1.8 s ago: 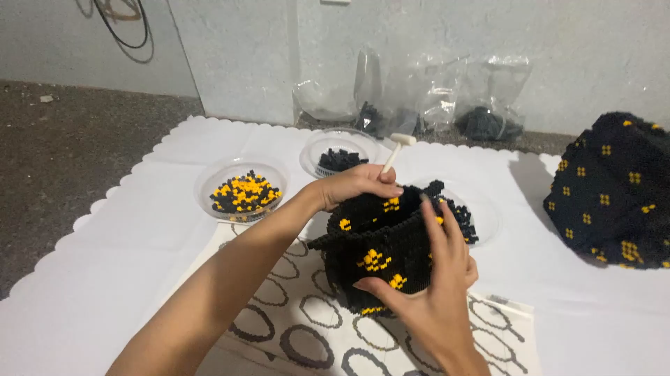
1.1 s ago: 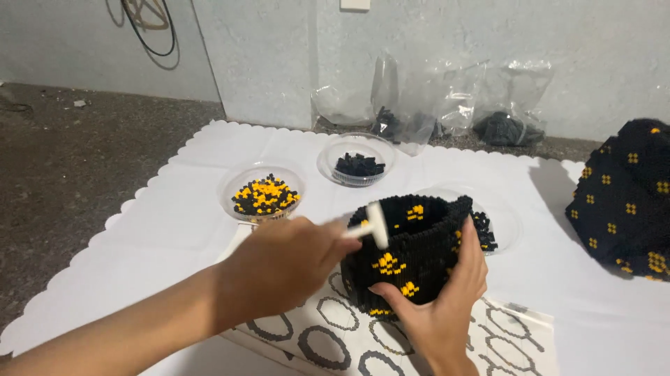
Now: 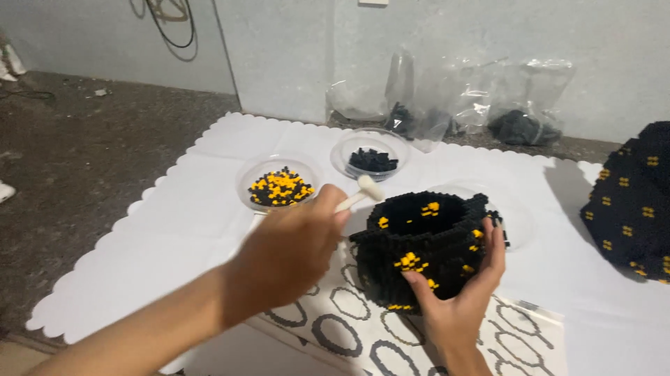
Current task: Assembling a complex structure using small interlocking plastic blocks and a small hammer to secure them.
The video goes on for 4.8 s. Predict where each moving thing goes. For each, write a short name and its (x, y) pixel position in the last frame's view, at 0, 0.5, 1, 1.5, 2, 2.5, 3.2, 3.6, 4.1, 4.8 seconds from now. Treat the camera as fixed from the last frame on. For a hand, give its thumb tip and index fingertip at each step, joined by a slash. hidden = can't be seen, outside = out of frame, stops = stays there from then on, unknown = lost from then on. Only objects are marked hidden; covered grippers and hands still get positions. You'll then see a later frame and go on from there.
black and yellow hollow block structure: (421, 249) (420, 248) (420, 249) (416, 250) (398, 258) (385, 247) (365, 243) (341, 261) (351, 242) (355, 245)
small white hammer: (355, 197) (376, 233) (288, 210) (264, 242) (242, 271) stops
left hand: (343, 213)/(336, 228) (365, 241)/(363, 228) (301, 237)/(293, 227) (344, 227)/(355, 215) (372, 203)/(393, 203) (361, 190)/(368, 200) (378, 302)/(316, 216) (302, 304)/(294, 273) (377, 265)/(375, 242) (381, 194)/(379, 181)
right hand: (411, 272)/(500, 230) (412, 266)/(493, 225) (423, 265)/(487, 219) (400, 303)/(479, 220) (373, 336)/(454, 243) (372, 310)/(428, 240) (401, 220)/(381, 214) (385, 196)/(367, 222) (420, 283)/(408, 262) (443, 237)/(433, 234)

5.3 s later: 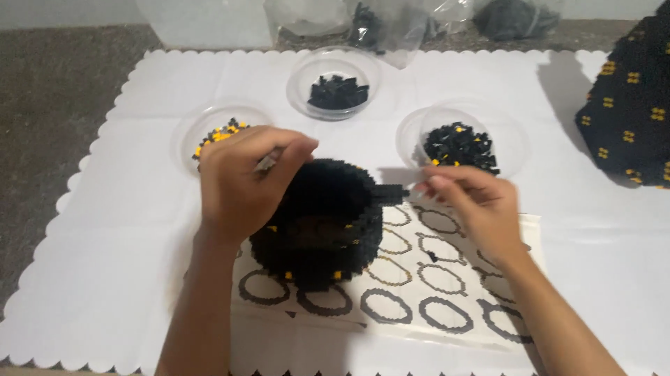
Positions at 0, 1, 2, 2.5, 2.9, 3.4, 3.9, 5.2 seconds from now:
black and yellow hollow block structure: (317, 225) (318, 233) (319, 244) (322, 241) (325, 244) (342, 236) (327, 225) (325, 234)
small black block: (431, 256) (431, 256) (431, 256) (431, 256) (431, 256) (431, 256) (408, 294) hidden
left hand: (307, 139)/(312, 153) (344, 193)/(362, 174) (370, 187)/(348, 195) (381, 190)/(356, 192) (388, 193)/(386, 183) (363, 194)/(367, 173) (419, 313)/(404, 286) (401, 174)/(393, 191)
right hand: (435, 183)/(426, 171) (424, 207)/(415, 183) (573, 132)/(545, 122) (613, 124)/(563, 123) (603, 126)/(555, 125) (466, 236)/(461, 230) (412, 297)/(417, 272) (427, 190)/(432, 174)

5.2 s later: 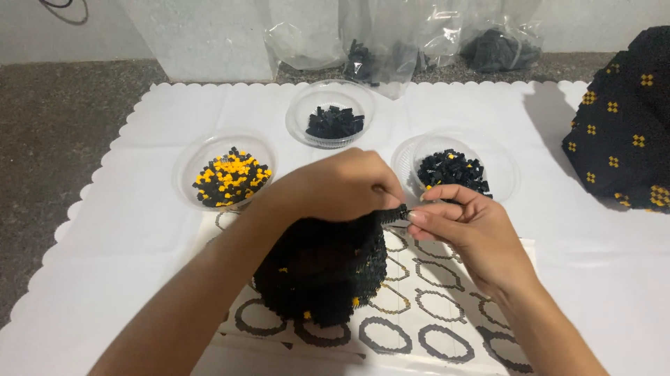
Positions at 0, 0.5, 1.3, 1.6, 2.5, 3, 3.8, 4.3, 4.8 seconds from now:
black and yellow hollow block structure: (320, 261) (323, 279) (290, 282) (287, 284) (289, 280) (290, 281) (292, 279) (293, 280) (315, 277)
small black block: hidden (416, 247) (425, 280) (428, 284) (431, 287) (431, 285) (431, 289) hidden hidden
left hand: (392, 201)/(386, 217) (400, 222)/(386, 241) (406, 276)/(421, 270) (410, 285)/(430, 271) (409, 289)/(424, 283) (412, 289)/(426, 286) (412, 295)/(428, 292) (412, 287)/(419, 289) (397, 242)/(410, 231)
right hand: (419, 216)/(423, 200) (429, 253)/(440, 236) (438, 288)/(453, 274) (443, 290)/(456, 279) (442, 292)/(453, 279) (442, 289)/(454, 279) (445, 292)/(457, 277) (442, 286)/(441, 261) (438, 231)/(412, 226)

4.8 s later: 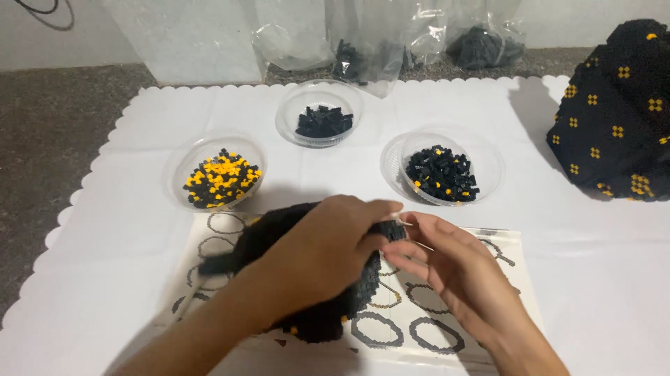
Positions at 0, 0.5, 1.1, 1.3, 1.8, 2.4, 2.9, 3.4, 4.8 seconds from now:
black and yellow hollow block structure: (304, 272) (307, 261) (305, 262) (302, 260) (308, 259) (311, 258) (314, 259) (314, 260) (305, 261)
small white hammer: (191, 296) (191, 296) (143, 262) (124, 249) (363, 209) (358, 214) (366, 203) (356, 212) (127, 238)
left hand: (382, 235)/(395, 224) (138, 228)/(142, 217) (147, 319)/(147, 297) (99, 296)/(117, 280) (314, 256)/(335, 214) (299, 269)/(342, 212) (311, 251)/(340, 206) (303, 256)/(331, 210) (114, 286)/(119, 250)
right hand: (422, 223)/(398, 220) (387, 245)/(386, 201) (381, 227)/(381, 200) (379, 226)/(378, 199) (381, 225)/(381, 202) (381, 228)/(386, 200) (381, 226)/(382, 200) (379, 231)/(383, 201) (363, 279)/(386, 205)

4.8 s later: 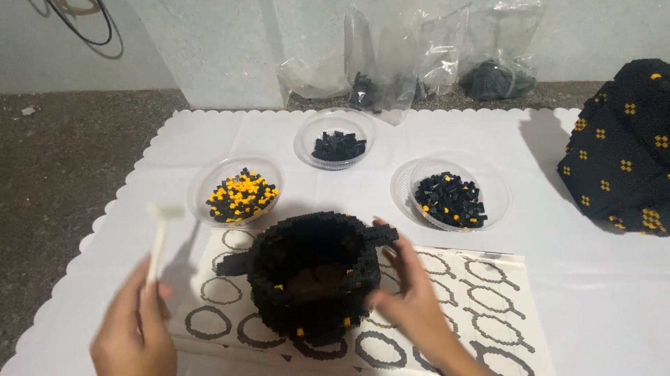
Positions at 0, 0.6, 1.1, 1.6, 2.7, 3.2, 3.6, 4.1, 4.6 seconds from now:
black and yellow hollow block structure: (314, 276) (308, 279) (318, 260) (322, 252) (309, 255) (315, 254) stops
small white hammer: (157, 245) (200, 280) stops
left hand: (144, 287)/(150, 256) (231, 300)/(220, 257) (309, 309)/(273, 256) (303, 294)/(275, 222) (284, 291)/(261, 245) (289, 294)/(264, 242) (290, 294)/(273, 242) (268, 289)/(255, 233) (238, 201)/(241, 188)
right hand: (368, 296)/(393, 226) (323, 310)/(351, 245) (346, 293)/(377, 224) (350, 288)/(387, 226) (327, 302)/(354, 227) (330, 304)/(361, 228) (329, 303)/(359, 231) (330, 308)/(363, 228) (330, 303)/(362, 239)

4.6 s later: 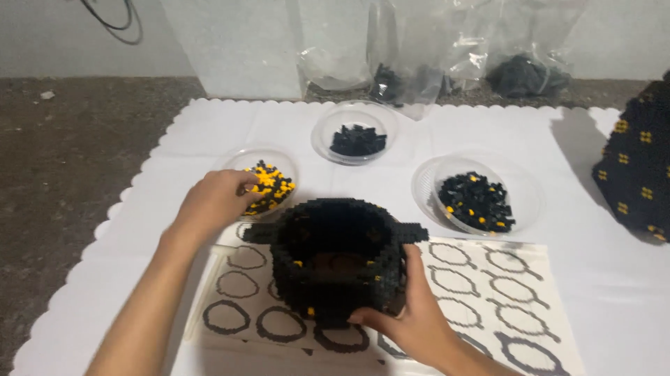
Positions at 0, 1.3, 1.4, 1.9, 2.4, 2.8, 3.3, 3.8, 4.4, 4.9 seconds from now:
black and yellow hollow block structure: (337, 261) (345, 262) (347, 262) (349, 267) (354, 268) (347, 268) (355, 273) (358, 281) (358, 278) (359, 275)
clear bowl of black blocks: (356, 134) (363, 136) (364, 146) (377, 176) (380, 180) stops
left hand: (255, 195)/(258, 182) (367, 155)/(379, 155) (370, 173)/(375, 164) (376, 175)/(371, 167) (391, 261)/(395, 245) (401, 277)/(397, 257) (404, 295)/(409, 293) (386, 300)/(384, 286) (397, 302)/(406, 326) (400, 306)/(409, 322)
right hand: (351, 309)/(385, 241) (355, 310)/(394, 245) (358, 312)/(395, 239) (423, 308)/(442, 216) (451, 243)/(428, 241) (450, 244)/(430, 243) (461, 251)/(431, 268) (464, 257)/(434, 275) (467, 262)/(434, 275) (467, 264)/(431, 281)

